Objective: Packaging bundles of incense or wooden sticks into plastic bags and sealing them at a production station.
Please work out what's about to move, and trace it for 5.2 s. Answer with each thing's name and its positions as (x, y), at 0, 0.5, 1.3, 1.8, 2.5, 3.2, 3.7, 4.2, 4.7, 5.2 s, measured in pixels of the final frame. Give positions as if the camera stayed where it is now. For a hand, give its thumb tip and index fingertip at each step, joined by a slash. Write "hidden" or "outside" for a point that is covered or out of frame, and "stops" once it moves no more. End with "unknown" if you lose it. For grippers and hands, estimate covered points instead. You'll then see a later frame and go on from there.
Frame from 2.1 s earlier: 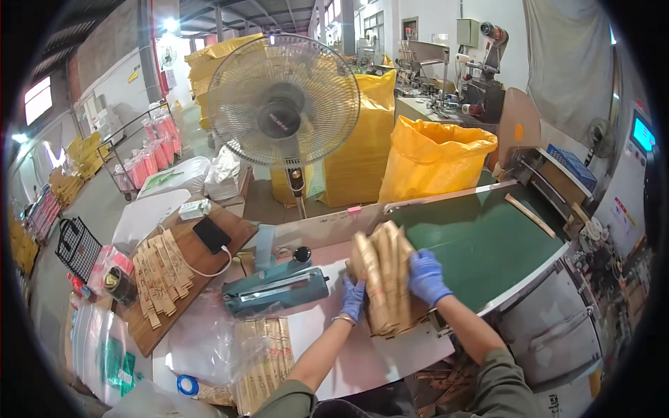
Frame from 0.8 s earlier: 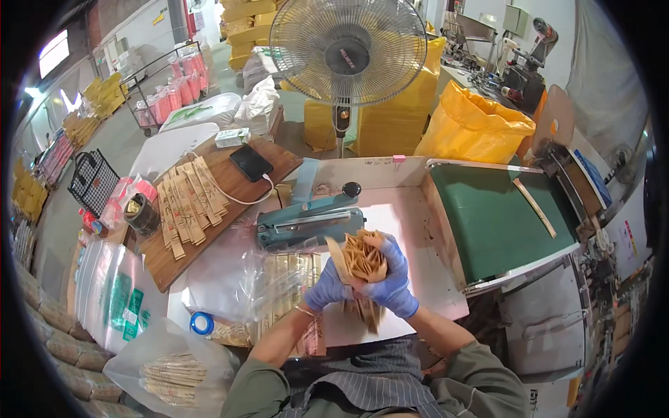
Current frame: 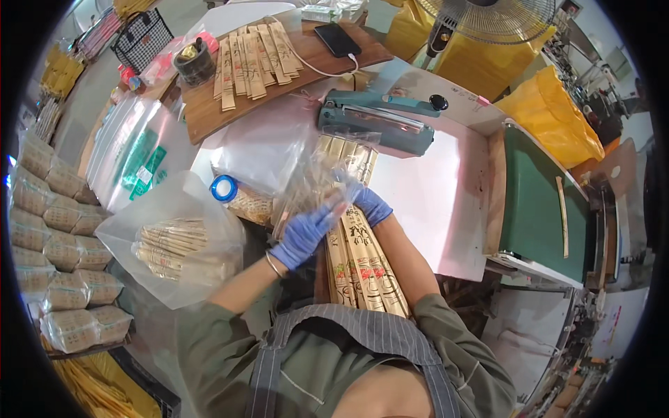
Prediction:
bundle of brown paper sleeves: (361, 256) (394, 268) (439, 209) (409, 188) (354, 183) (338, 241) (88, 201) (157, 267) (174, 240) (171, 249)
clear plastic bag: (322, 183) (414, 251) (451, 211) (414, 176) (356, 174) (335, 238) (78, 200) (154, 268) (173, 240) (171, 249)
plastic pack of brown paper sleeves: (326, 183) (326, 183) (326, 183) (326, 183) (326, 183) (324, 256) (74, 263) (152, 283) (176, 256) hidden
teal heat sealer: (376, 122) (376, 122) (376, 122) (361, 112) (367, 122) stops
large translucent plastic sack: (172, 242) (172, 242) (172, 242) (172, 242) (172, 242) (172, 242) (198, 264) (194, 255) (189, 243) (170, 245)
left hand: (318, 214)/(333, 198) (352, 274)/(364, 264) (411, 205)/(409, 157) (414, 150)/(410, 147) (338, 191)/(300, 158) (316, 254)/(309, 226) (100, 241)/(94, 228) (120, 242)/(113, 220) (128, 200)/(123, 203) (267, 154)/(262, 151)
right hand: (324, 186)/(319, 172) (411, 278)/(407, 256) (451, 198)/(464, 187) (410, 60)/(413, 60) (425, 110)/(423, 107) (360, 271)/(365, 240) (137, 272)/(116, 201) (190, 283)/(154, 259) (164, 253)/(157, 229) (331, 222)/(332, 207)

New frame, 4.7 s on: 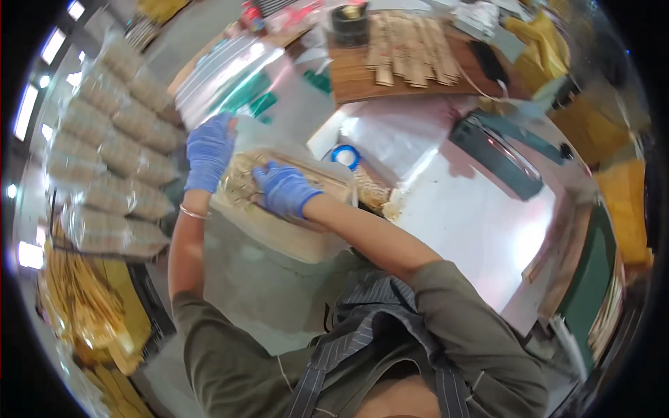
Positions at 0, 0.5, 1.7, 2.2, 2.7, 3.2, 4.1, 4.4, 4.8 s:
bundle of brown paper sleeves: (606, 311) (606, 311) (606, 311) (606, 311) (606, 311) (606, 311) (596, 295) (570, 262) (547, 239)
clear plastic bag: hidden (385, 143) (435, 168) stops
left hand: (242, 130)/(233, 131) (399, 146)/(394, 141) (480, 208)/(494, 202) (506, 193)/(509, 182) (508, 195)/(510, 187) (514, 208)/(517, 197) (555, 237)/(551, 227) (551, 204)/(542, 203) (538, 222)/(535, 209)
right hand: (259, 199)/(260, 171) (441, 236)/(448, 223) (503, 283)/(503, 286) (509, 290)/(510, 292) (509, 295)/(511, 295) (595, 313)/(604, 311) (594, 298)/(592, 299) (569, 245)/(569, 246) (542, 226)/(533, 217)

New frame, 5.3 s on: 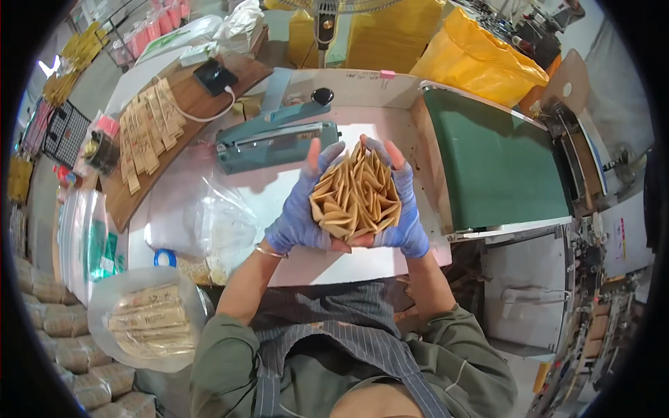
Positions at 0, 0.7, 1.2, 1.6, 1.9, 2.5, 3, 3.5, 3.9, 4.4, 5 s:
bundle of brown paper sleeves: (355, 195) (299, 304) (321, 281) (332, 259) (333, 258) (349, 233) (287, 208) (291, 203) (280, 233) (287, 233) (280, 225)
clear plastic bag: (222, 214) (217, 218) (312, 244) (336, 251) (336, 232) (351, 222) (287, 204) (291, 199) (281, 228) (287, 229) (280, 222)
left hand: (345, 254)/(312, 137) (215, 227)/(203, 217) (315, 315)/(324, 302) (275, 225)/(285, 217) (280, 182)/(284, 189) (356, 190)/(349, 172) (264, 172)/(252, 162) (324, 196)/(306, 165) (322, 218)/(307, 187) (303, 213)/(291, 187) (195, 216)/(193, 216)
right hand: (360, 237)/(386, 143) (280, 244)/(269, 245) (336, 284)/(332, 263) (394, 268)/(394, 259) (420, 219)/(425, 209) (329, 91)/(338, 90) (323, 108)/(322, 109) (318, 108)/(319, 106) (287, 218)/(304, 198) (300, 220)/(311, 211) (320, 206)/(326, 203)

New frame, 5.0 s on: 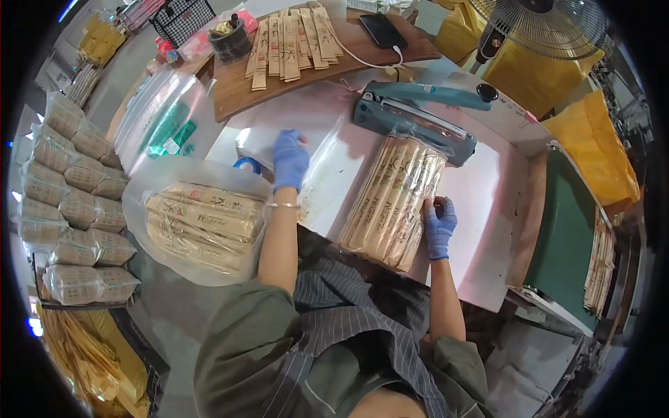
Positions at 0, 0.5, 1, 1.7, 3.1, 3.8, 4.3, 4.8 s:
clear plastic bag: (293, 136) (305, 128) (325, 134) (354, 147) (365, 144) stops
bundle of brown paper sleeves: (600, 261) (600, 261) (600, 261) (600, 261) (570, 234) (565, 239) (542, 239) (538, 240)
left hand: (309, 143)/(307, 142) (315, 139)/(307, 142) (360, 141)/(353, 141) (356, 171)/(367, 142) (454, 185)/(452, 158) (460, 177)/(459, 153) (501, 209)/(503, 190) (518, 219)/(519, 201)
right hand: (432, 199)/(436, 200) (436, 200)/(441, 202) (380, 156)/(385, 157) (401, 138)/(414, 126) (589, 225)/(587, 237) (589, 306)/(587, 321) (603, 287)/(605, 301) (592, 274)/(591, 274)

